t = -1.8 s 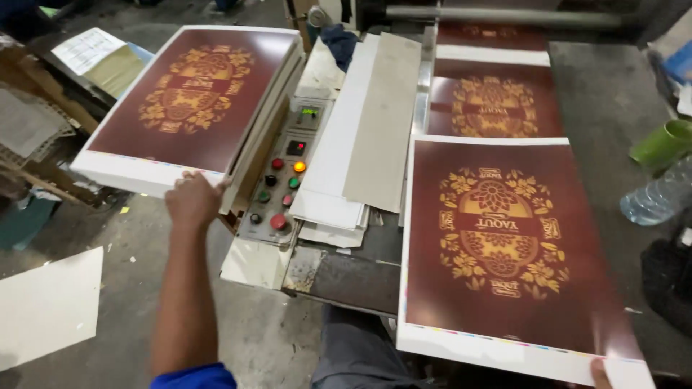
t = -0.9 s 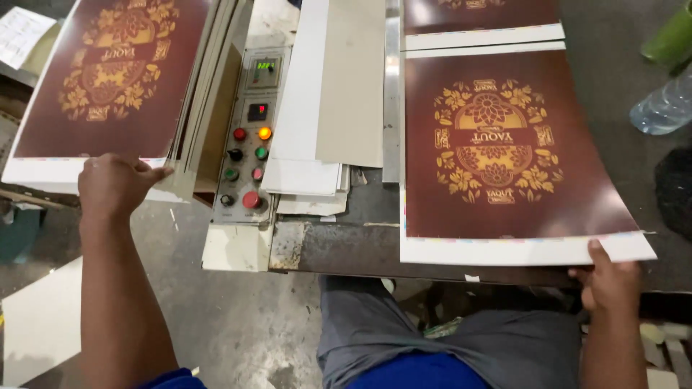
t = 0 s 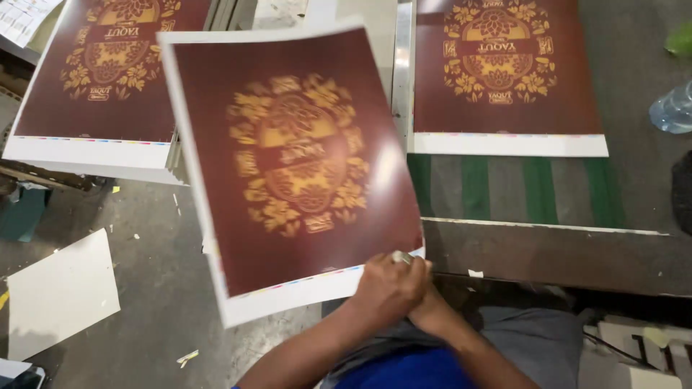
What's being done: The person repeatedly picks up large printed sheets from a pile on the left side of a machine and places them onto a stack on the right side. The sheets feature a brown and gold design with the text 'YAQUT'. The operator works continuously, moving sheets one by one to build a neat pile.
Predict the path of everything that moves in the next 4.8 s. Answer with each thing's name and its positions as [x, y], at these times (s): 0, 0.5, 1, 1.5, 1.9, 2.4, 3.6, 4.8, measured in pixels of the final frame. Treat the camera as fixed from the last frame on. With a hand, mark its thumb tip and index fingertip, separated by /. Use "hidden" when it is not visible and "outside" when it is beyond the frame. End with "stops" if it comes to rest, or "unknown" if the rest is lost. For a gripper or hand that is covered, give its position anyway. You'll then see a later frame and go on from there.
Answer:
brown and gold YAQUT sheet: [299, 155] [433, 165] [465, 144] [502, 119] [489, 63] [489, 63] [489, 63] hidden
brown and gold YAQUT sheet: [121, 32] [121, 32] [130, 29] [120, 37] [105, 46] [310, 126] [499, 150] [442, 35]
brown and gold YAQUT sheet: hidden hidden hidden hidden hidden [110, 41] [107, 25] [339, 163]
left hand: [427, 288]/[412, 274] [184, 149]/[131, 127] [150, 142]/[141, 154] [165, 149]/[155, 160] [144, 142]/[141, 157] [466, 263]/[451, 254] [140, 138]/[137, 150] [426, 291]/[419, 281]
right hand: [402, 291]/[404, 272] [555, 290]/[559, 280] unknown

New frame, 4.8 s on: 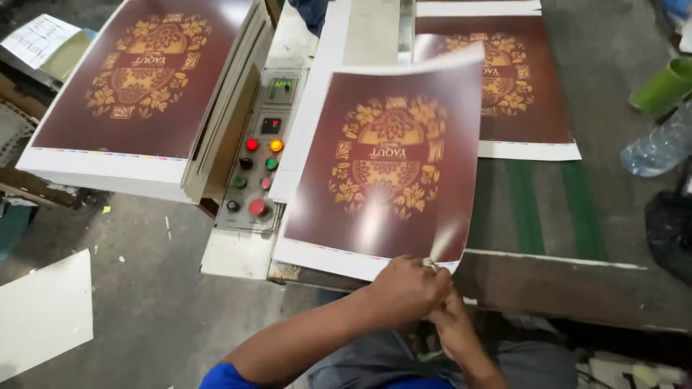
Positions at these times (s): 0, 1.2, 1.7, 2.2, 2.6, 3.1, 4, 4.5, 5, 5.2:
brown and gold YAQUT sheet: [389, 157] [515, 152] [516, 67] [516, 67] [516, 67] [516, 67] [516, 67] [516, 67] hidden hidden
brown and gold YAQUT sheet: [148, 63] [148, 63] [147, 54] [341, 157] [447, 167] [536, 175] outside stops
brown and gold YAQUT sheet: hidden hidden hidden [138, 51] [138, 51] [138, 51] [128, 49] [252, 163] [426, 168] [500, 176]
left hand: [442, 293]/[436, 284] [185, 164]/[164, 167] [166, 155]/[164, 161] [446, 270]/[435, 262] [230, 173]/[205, 149] [185, 163]/[175, 157] [157, 154]/[148, 160] [376, 237]/[364, 244] [234, 173]/[214, 158] [190, 155]/[146, 143]
right hand: [435, 295]/[436, 277] [578, 268]/[586, 256] [539, 229]/[546, 218] [411, 282]/[413, 266] [534, 281]/[538, 271] [605, 325]/[617, 312] [537, 263]/[540, 245] [378, 278]/[380, 251] [529, 281]/[534, 266] [589, 306]/[596, 287]

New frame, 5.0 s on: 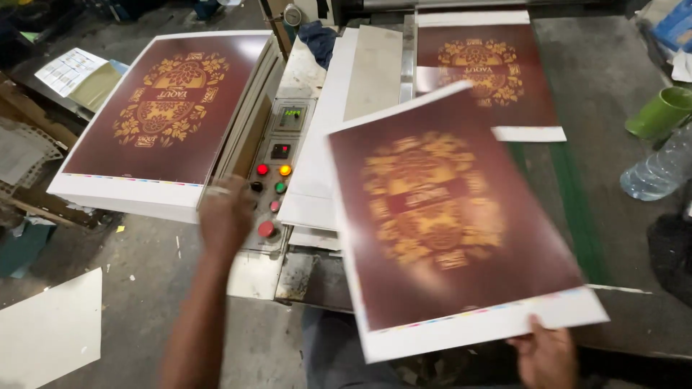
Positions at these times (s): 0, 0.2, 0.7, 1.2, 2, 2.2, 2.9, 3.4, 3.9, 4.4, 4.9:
brown and gold YAQUT sheet: [432, 200] [500, 211] [493, 179] [465, 67] [465, 67] [465, 67] [465, 67] [465, 67] [465, 67] hidden hidden
brown and gold YAQUT sheet: [171, 97] [171, 97] [172, 93] [185, 102] [442, 197] [451, 195] [508, 182] [481, 68] stops
brown and gold YAQUT sheet: hidden hidden hidden hidden [162, 89] [162, 89] [215, 129] [290, 205] [400, 223] [526, 227] [508, 200]
left hand: [250, 201]/[233, 186] [210, 183]/[171, 170] [183, 176]/[176, 184] [196, 191]/[197, 188] [245, 182]/[223, 166] [208, 185]/[181, 190] [255, 205]/[247, 220] [393, 301]/[390, 300] [388, 271]/[384, 256] [220, 180]/[184, 169] [195, 180]/[193, 188]
right hand: [532, 316]/[536, 301] [595, 345]/[599, 326] [567, 292]/[575, 283] [535, 266]/[531, 257] [544, 302]/[545, 286] unknown

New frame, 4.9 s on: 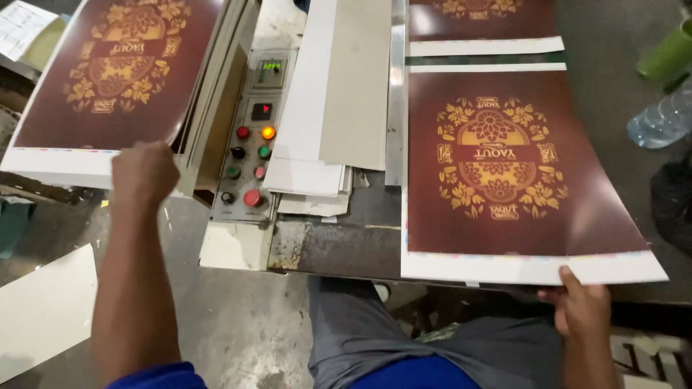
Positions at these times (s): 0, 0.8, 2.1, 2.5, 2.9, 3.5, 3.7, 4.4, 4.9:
brown and gold YAQUT sheet: [500, 155] outside outside outside hidden hidden hidden hidden hidden
brown and gold YAQUT sheet: [128, 51] [120, 54] [509, 192] [490, 132] outside stops
brown and gold YAQUT sheet: hidden hidden [122, 51] [105, 41] [109, 58] [283, 171] [364, 163] [493, 172] [483, 105]
brown and gold YAQUT sheet: hidden hidden hidden hidden hidden [109, 55] [109, 55] [121, 47] [106, 54]
left hand: [160, 154]/[160, 163] [144, 152]/[145, 156] [172, 162]/[147, 153] [147, 156]/[144, 157] [158, 164]/[147, 163] [425, 261]/[415, 258] [406, 255]/[394, 229] [159, 158]/[152, 167] [159, 151]/[150, 160]
right hand: [564, 266]/[568, 256] [527, 224]/[534, 214] [585, 315]/[591, 301] [548, 229]/[548, 219] [527, 187]/[520, 184] [394, 282]/[396, 254] [449, 266]/[442, 262] [569, 280]/[576, 269] [534, 238]/[545, 225]

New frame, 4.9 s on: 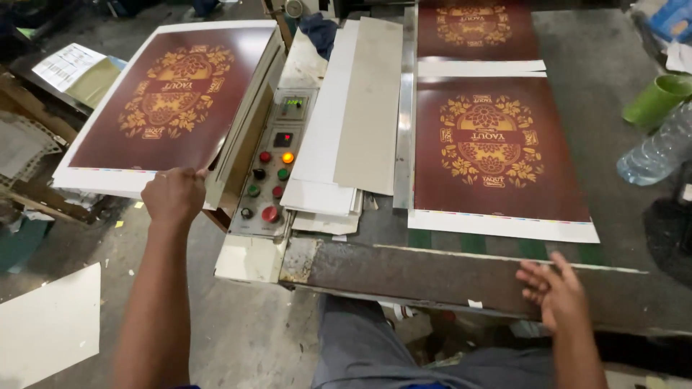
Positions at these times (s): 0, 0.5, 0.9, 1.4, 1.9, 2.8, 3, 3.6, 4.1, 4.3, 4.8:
brown and gold YAQUT sheet: [178, 90] [172, 125] [135, 176] [328, 229] [459, 185] [491, 100] [460, 74] stops
brown and gold YAQUT sheet: hidden hidden [228, 180] [196, 317] [212, 296] [232, 307] [233, 300] [208, 314] [441, 209] [489, 138] [483, 139]
brown and gold YAQUT sheet: hidden hidden hidden [126, 175] [126, 175] [126, 175] [126, 175] [108, 196] [123, 207] [124, 191] [155, 151]
left hand: [202, 173]/[192, 180] [230, 159]/[217, 172] [209, 150]/[214, 159] [328, 211]/[299, 202] [236, 221]/[186, 228] [283, 242]/[230, 233] [289, 239]/[235, 229] [249, 183]/[201, 183] [215, 158]/[170, 170] [212, 164]/[189, 165] [228, 187]/[215, 176]
right hand: [545, 268]/[555, 256] [485, 296]/[480, 280] [424, 295]/[415, 278] [442, 285]/[437, 277] [559, 309]/[569, 296] [518, 170]/[520, 164] [450, 220]/[449, 215] [380, 317]/[372, 311] [607, 301]/[603, 297] [577, 288]/[580, 282] [491, 246]/[491, 241]

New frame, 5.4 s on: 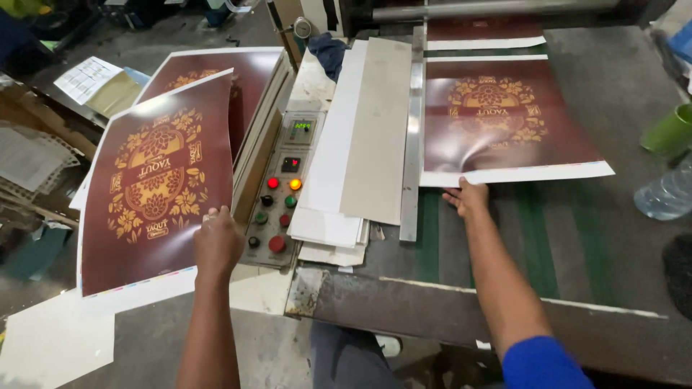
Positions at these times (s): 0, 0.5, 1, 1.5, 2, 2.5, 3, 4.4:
brown and gold YAQUT sheet: [495, 110] [517, 63] [517, 63] [517, 63] [517, 63] hidden hidden hidden
brown and gold YAQUT sheet: [157, 173] [164, 171] [387, 198] [517, 192] [495, 122] [533, 89] stops
brown and gold YAQUT sheet: [200, 76] [200, 76] [200, 76] [200, 76] [187, 115] [284, 165] [472, 191] [521, 122]
brown and gold YAQUT sheet: hidden hidden hidden hidden hidden [185, 137] [185, 137] [262, 186]
left hand: [229, 220]/[226, 219] [234, 224]/[233, 225] [434, 257]/[425, 251] [213, 217]/[183, 206] [192, 208]/[189, 212] [361, 251]/[358, 253] [261, 204]/[234, 189] [335, 251]/[334, 254]
right hand: [463, 177]/[462, 176] [437, 196]/[436, 195] [444, 293]/[444, 294] [575, 281]/[579, 272] [531, 190]/[529, 189] [411, 302]/[407, 279] [531, 312]/[533, 300] [443, 317]/[438, 300]

